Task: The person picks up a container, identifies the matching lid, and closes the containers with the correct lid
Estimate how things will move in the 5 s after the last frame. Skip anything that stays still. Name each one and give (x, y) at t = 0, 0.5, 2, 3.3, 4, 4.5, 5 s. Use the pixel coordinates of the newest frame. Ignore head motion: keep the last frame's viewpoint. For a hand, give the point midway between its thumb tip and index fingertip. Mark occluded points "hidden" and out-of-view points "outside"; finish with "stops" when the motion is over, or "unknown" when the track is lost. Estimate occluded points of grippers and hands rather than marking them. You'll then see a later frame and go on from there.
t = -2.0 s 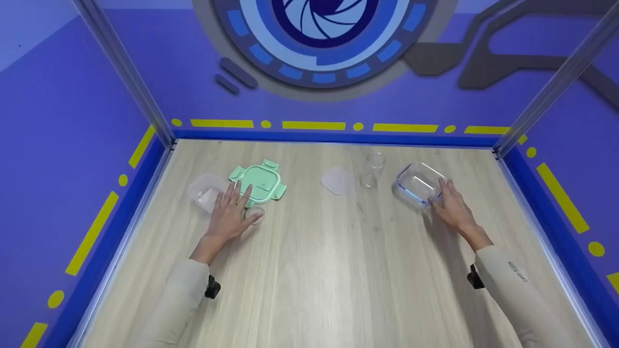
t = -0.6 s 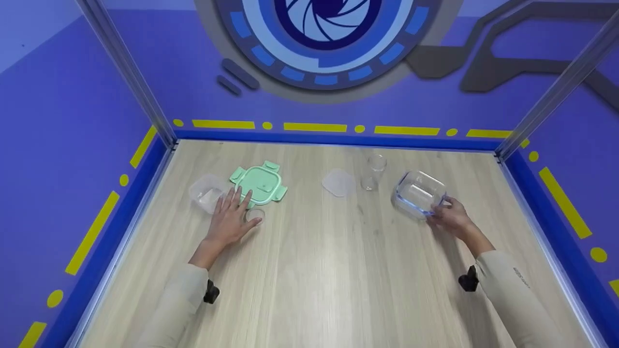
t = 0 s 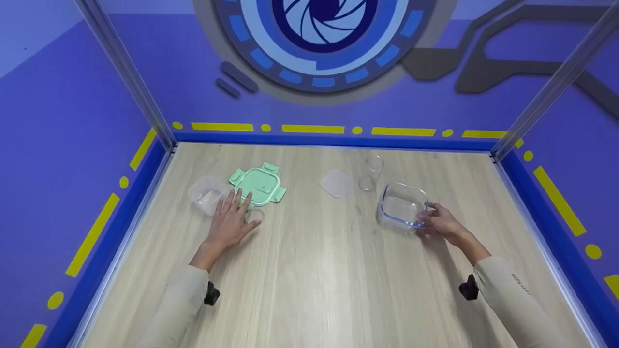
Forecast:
square glass food container: (402, 208) (377, 212) (356, 217) (357, 217) (349, 217) (345, 218) (345, 220)
mint green snap-lock lid: (258, 186) (258, 186) (257, 184) (264, 182) (291, 170) (326, 176) (343, 196)
left hand: (260, 211) (257, 212) (247, 205) (256, 189) (283, 179) (311, 192) (328, 208)
right hand: (426, 214) (400, 216) (379, 221) (379, 220) (372, 221) stops

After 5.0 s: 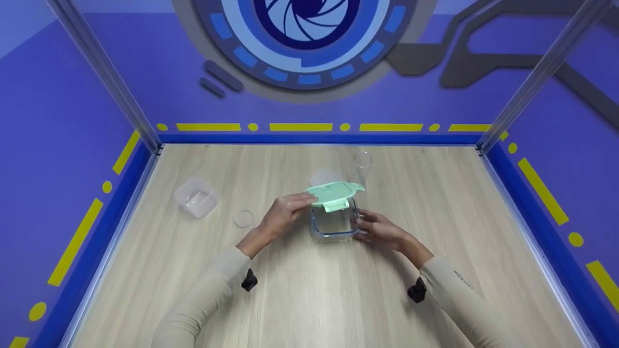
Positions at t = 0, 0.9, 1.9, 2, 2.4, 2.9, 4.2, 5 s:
mint green snap-lock lid: (332, 193) (335, 212) (336, 213) (335, 213) (334, 213) stops
left hand: (317, 207) (319, 228) (340, 221) stops

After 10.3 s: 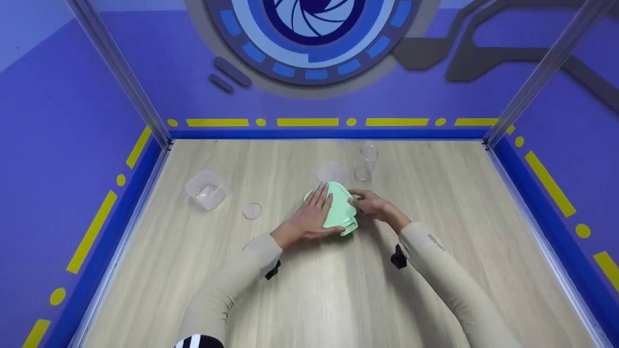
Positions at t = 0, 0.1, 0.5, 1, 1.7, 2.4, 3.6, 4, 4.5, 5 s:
right hand: (350, 201) (349, 200) (348, 198) (348, 197) (353, 201) (352, 202) (352, 217) stops

